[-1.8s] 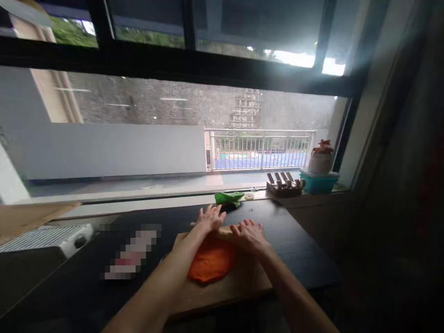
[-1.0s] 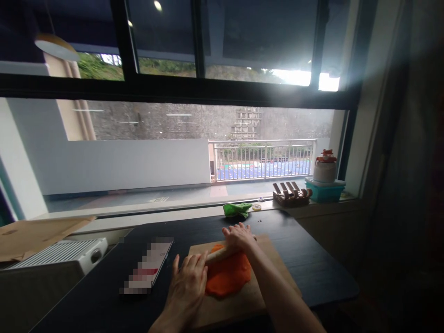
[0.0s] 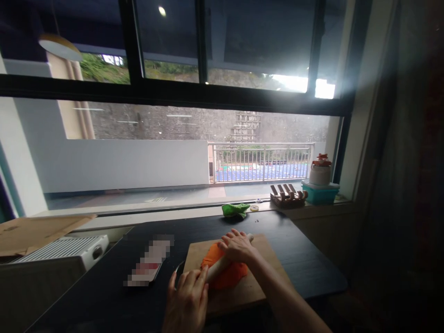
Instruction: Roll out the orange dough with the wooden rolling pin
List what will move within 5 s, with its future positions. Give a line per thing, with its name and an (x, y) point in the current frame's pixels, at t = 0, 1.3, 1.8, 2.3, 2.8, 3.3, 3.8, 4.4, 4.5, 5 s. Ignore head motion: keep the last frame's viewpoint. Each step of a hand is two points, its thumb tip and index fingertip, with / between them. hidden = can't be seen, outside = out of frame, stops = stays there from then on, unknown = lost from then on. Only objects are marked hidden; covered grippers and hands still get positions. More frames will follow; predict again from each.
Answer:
wooden rolling pin: (220, 265) (214, 267) (228, 277) (220, 266) (231, 280) (224, 273) (221, 270) (232, 284) (229, 277) (229, 279)
right hand: (218, 244)/(220, 245) (208, 242)/(213, 241) (234, 255)/(232, 244) (204, 236)/(207, 230) (230, 243)/(227, 242) (212, 241)/(217, 232) (210, 237)/(215, 231) (232, 249)/(229, 247) (227, 244)/(226, 242) (227, 249)/(226, 245)

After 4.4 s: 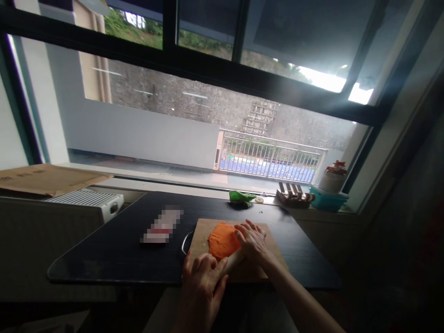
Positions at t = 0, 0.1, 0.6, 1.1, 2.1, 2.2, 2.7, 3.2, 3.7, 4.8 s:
wooden rolling pin: (235, 259) (233, 252) (233, 254) (226, 240) (225, 238) (225, 238) (227, 246) (227, 234) (228, 248) (235, 238)
left hand: (220, 274)/(230, 258) (219, 267)/(225, 253) (220, 267)/(227, 254) (213, 230)/(217, 230) (215, 218)/(211, 209) (215, 220)/(212, 211) (218, 233)/(214, 223) (213, 218)/(211, 207) (217, 236)/(215, 226) (227, 215)/(225, 212)
right hand: (238, 230)/(234, 228) (233, 224)/(231, 223) (233, 228)/(231, 225) (224, 215)/(224, 217) (228, 219)/(229, 220) (228, 220)/(229, 221) (231, 233)/(230, 233) (240, 219)/(240, 221) (245, 240)/(244, 234) (246, 242)/(248, 230)

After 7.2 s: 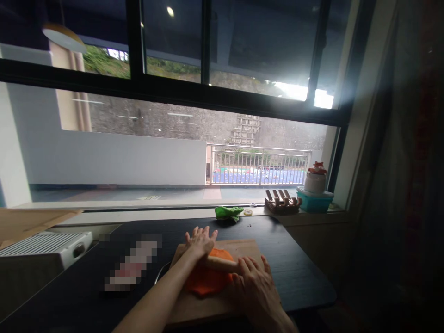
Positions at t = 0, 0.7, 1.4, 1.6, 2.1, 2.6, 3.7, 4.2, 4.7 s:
wooden rolling pin: (219, 264) (218, 273) (217, 273) (218, 272) (220, 265) (219, 268) (217, 260) (207, 276) (219, 261)
left hand: (215, 231)/(209, 228) (211, 243)/(204, 237) (209, 244)/(202, 237) (210, 242)/(203, 235) (214, 230)/(207, 224) (213, 237)/(205, 228) (213, 229)/(205, 224) (204, 249)/(200, 239) (211, 231)/(204, 225)
right hand: (238, 273)/(234, 261) (233, 283)/(230, 274) (233, 283)/(232, 261) (233, 283)/(231, 260) (238, 277)/(234, 257) (235, 281)/(231, 260) (227, 243)/(230, 247) (220, 270)/(225, 256) (230, 236)/(233, 236)

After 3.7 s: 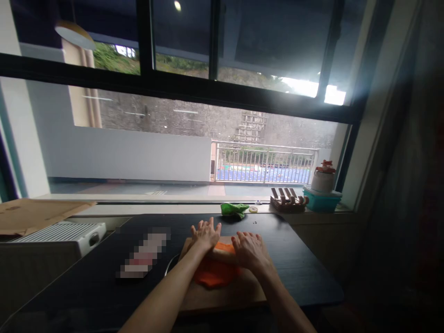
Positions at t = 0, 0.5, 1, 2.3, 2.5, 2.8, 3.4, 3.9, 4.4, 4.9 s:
wooden rolling pin: (223, 254) (214, 268) (225, 255) (224, 258) (221, 261) (222, 257) stops
left hand: (219, 224)/(212, 219) (211, 243)/(206, 233) (218, 225)/(210, 220) (216, 231)/(208, 225) (214, 240)/(206, 231) (215, 233)/(207, 226) (216, 236)/(206, 228) (215, 232)/(206, 225) stops
right hand: (234, 238)/(236, 242) (227, 263)/(231, 250) (236, 232)/(239, 232) (235, 236)/(237, 238) (233, 247)/(237, 244) (234, 239)/(237, 239) (234, 240)/(237, 241) (233, 235)/(236, 235) (234, 235)/(237, 236) (234, 238)/(236, 239)

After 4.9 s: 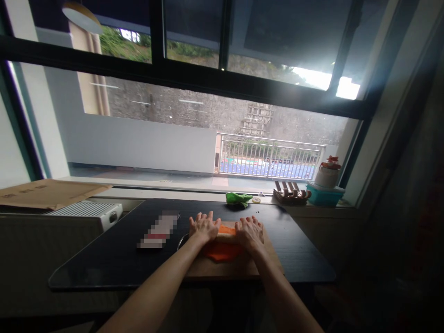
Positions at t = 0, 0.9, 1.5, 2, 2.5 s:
left hand: (219, 218)/(211, 212) (216, 223)/(211, 217) (216, 214)/(212, 209) (209, 240)/(208, 227) (207, 246)/(212, 229)
right hand: (238, 223)/(239, 224) (238, 228)/(239, 230) (236, 216)/(238, 218) (231, 223)/(231, 222) (227, 226)/(225, 224)

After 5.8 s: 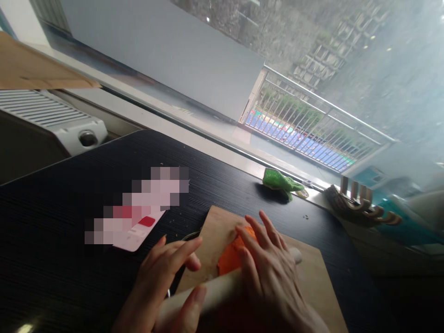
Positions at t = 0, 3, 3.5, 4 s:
wooden rolling pin: (223, 290) (222, 250) (223, 266) (230, 298)
right hand: (244, 248)/(236, 228) (246, 203)/(242, 189) (242, 219)/(240, 201) (245, 267)/(240, 235)

